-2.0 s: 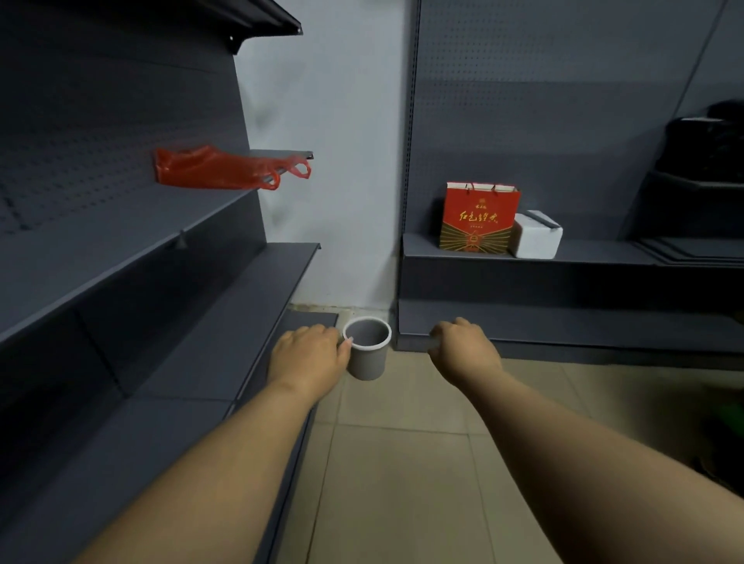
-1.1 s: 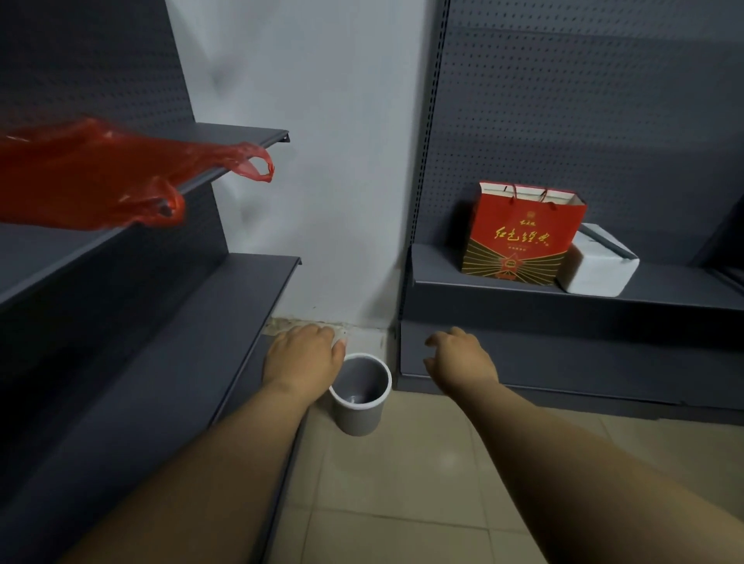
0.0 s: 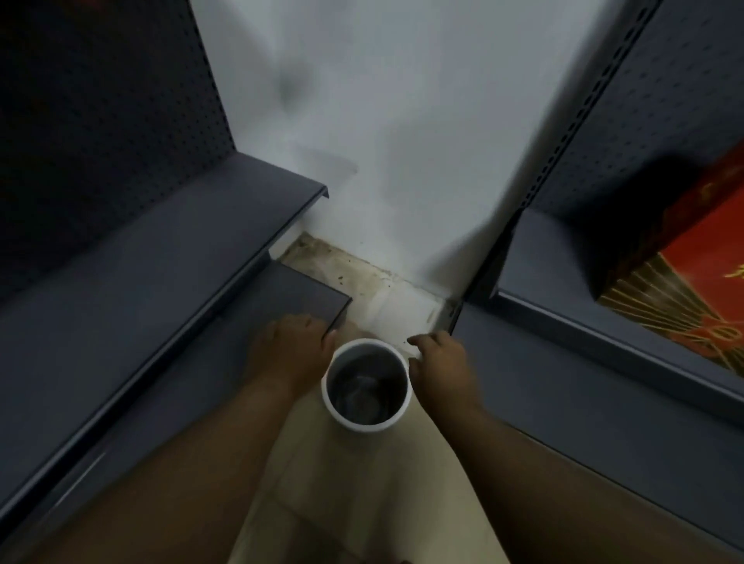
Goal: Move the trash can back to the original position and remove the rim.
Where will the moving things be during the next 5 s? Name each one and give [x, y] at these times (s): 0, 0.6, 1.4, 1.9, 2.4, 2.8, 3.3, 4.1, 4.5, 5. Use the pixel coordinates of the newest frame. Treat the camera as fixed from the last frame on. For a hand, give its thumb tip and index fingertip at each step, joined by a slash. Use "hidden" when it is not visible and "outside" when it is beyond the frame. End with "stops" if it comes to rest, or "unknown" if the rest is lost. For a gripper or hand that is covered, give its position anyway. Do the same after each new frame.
white plastic rim ring: [366, 385] [366, 385] [367, 387] [364, 391] [359, 388] [388, 386] [447, 465] [411, 457] stops
left hand: [332, 323]/[320, 335] [337, 382]/[334, 377] [329, 371]/[328, 361] [325, 368]/[325, 364] [321, 362]/[321, 355] [346, 354]/[345, 367] [368, 358]/[366, 350] [357, 362]/[354, 353] [370, 342]/[365, 338] [357, 163]/[336, 192]
right hand: [405, 361]/[408, 337] [389, 386]/[392, 375] [408, 378]/[411, 374] [408, 379]/[407, 380] [406, 376]/[406, 376] [433, 371]/[437, 372] [471, 415]/[473, 414] [443, 417]/[440, 410] [447, 404]/[448, 392] [433, 226]/[435, 198]

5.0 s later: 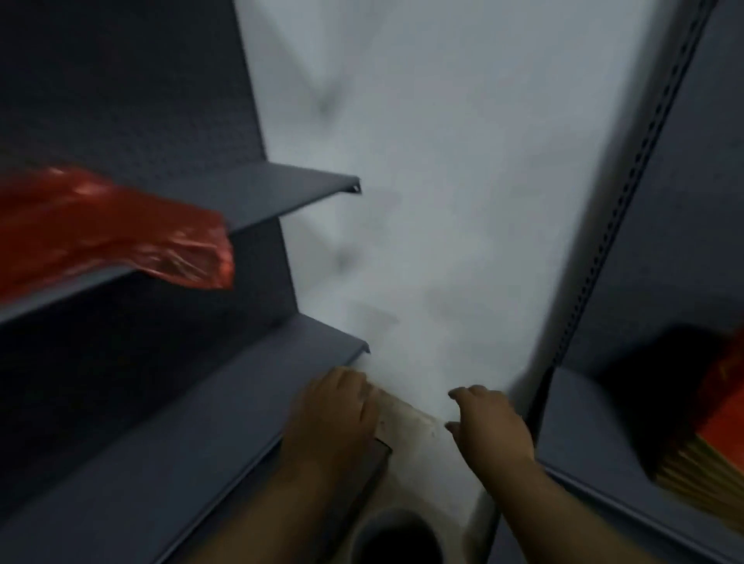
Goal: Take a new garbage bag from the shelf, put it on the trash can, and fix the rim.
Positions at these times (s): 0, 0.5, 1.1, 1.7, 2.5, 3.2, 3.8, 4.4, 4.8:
red plastic garbage bag: [93, 233] [93, 233] [62, 263] [293, 254] [441, 460] outside [412, 554] [385, 548] [393, 538]
left hand: [376, 388]/[366, 394] [6, 279]/[5, 253] outside [118, 334]/[135, 328] [361, 527]/[367, 529] outside [389, 550]/[389, 555] [387, 556]/[393, 562] [372, 542]/[375, 541]
right hand: [445, 415]/[447, 389] [176, 283]/[196, 232] [176, 255]/[163, 223] [429, 303]/[410, 295] [539, 559]/[529, 549] outside [451, 549]/[474, 543] [414, 547]/[410, 540] [417, 525]/[417, 528]

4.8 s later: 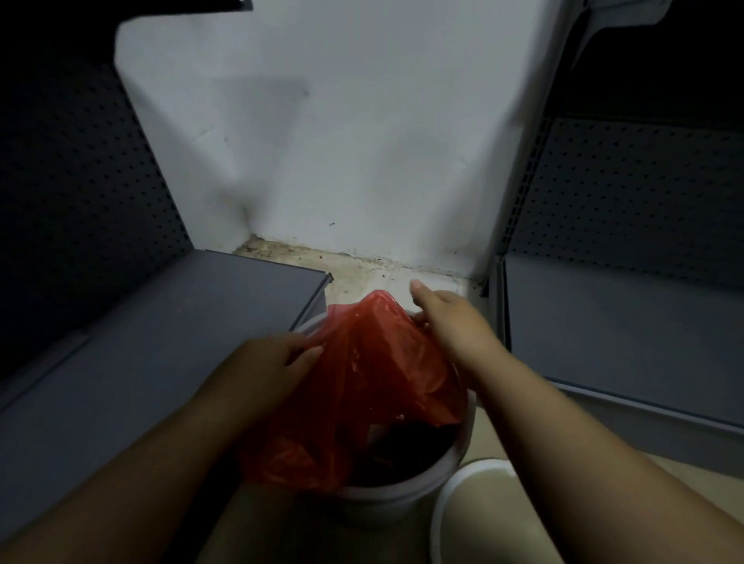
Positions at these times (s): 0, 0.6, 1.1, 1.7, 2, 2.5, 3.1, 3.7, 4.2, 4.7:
red plastic garbage bag: [355, 384] [367, 374] [364, 383] [343, 398] [342, 403] [363, 397] [368, 376] [366, 379] [358, 393] [355, 414]
left hand: [321, 342]/[327, 346] [290, 338]/[280, 320] [333, 395]/[336, 382] [324, 460]/[342, 457] [347, 395]/[354, 346] [360, 356]/[364, 310] [336, 357]/[336, 310] [311, 331]/[321, 315] [304, 347]/[307, 319] [328, 487]/[344, 463]
right hand: [410, 280]/[405, 305] [486, 323]/[457, 290] [450, 337]/[433, 307] [403, 388]/[401, 387] [413, 426]/[426, 443] [394, 402]/[384, 393] [394, 354]/[393, 311] [405, 322]/[408, 310] [423, 366]/[422, 329] [423, 459]/[401, 451]

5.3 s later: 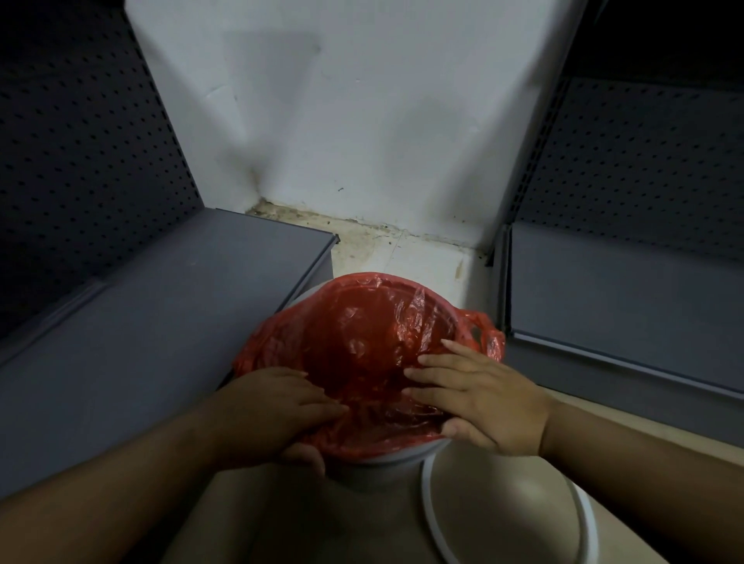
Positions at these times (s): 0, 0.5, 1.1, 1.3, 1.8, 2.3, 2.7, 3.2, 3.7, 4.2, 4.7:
white plastic rim ring: [509, 509] [509, 509] [509, 509] [509, 509] [509, 509] [509, 509] [509, 509] [509, 509] [509, 509] [508, 487] [531, 509]
red plastic garbage bag: [366, 363] [370, 354] [374, 356] [373, 357] [369, 352] [363, 344] [357, 349] [373, 346] stops
left hand: [336, 445]/[334, 426] [359, 383]/[373, 361] [368, 408]/[351, 389] [366, 430]/[360, 388] [309, 311]/[300, 288] [285, 279]/[293, 285] [246, 310]/[292, 316] [221, 305]/[249, 305] [253, 271]/[266, 279] [277, 290]/[282, 282] [284, 292]/[296, 284]
right hand: [429, 407]/[410, 386] [401, 330]/[426, 363] [414, 358]/[407, 324] [423, 377]/[422, 335] [433, 293]/[436, 269] [428, 287]/[431, 275] [471, 283]/[435, 292] [488, 284]/[464, 291] [500, 349]/[497, 351] [467, 431]/[457, 412] [462, 437]/[457, 431]

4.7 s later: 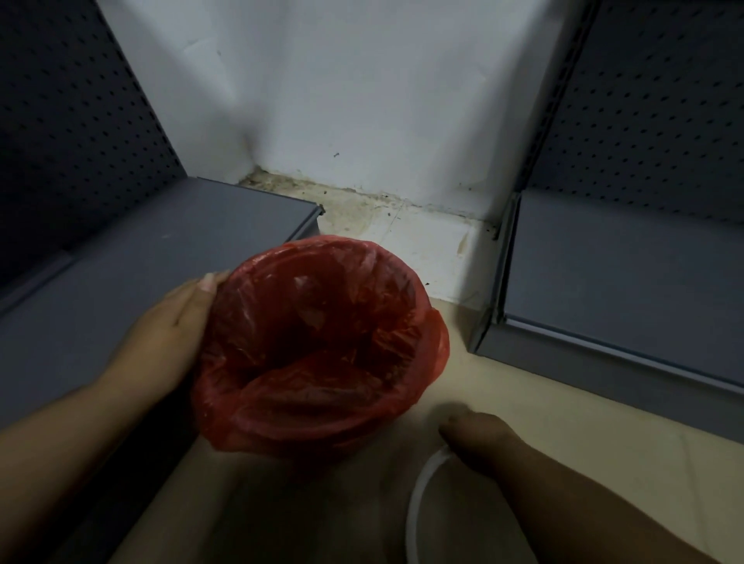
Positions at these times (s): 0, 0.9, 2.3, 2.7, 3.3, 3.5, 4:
white plastic rim ring: [500, 523] outside [275, 343] [285, 335] [297, 327] [288, 327] [300, 322]
left hand: [212, 272]/[238, 263] [197, 262]/[223, 257] [222, 274]/[236, 254] [233, 271]/[247, 252] [269, 268]/[279, 244] [303, 289]/[315, 258] [270, 257]/[274, 238]
right hand: [440, 431]/[438, 423] [418, 359]/[396, 354] [397, 253]/[399, 241] [403, 256]/[405, 243] [404, 262]/[423, 236] [366, 288]/[386, 253] [389, 264]/[413, 236]

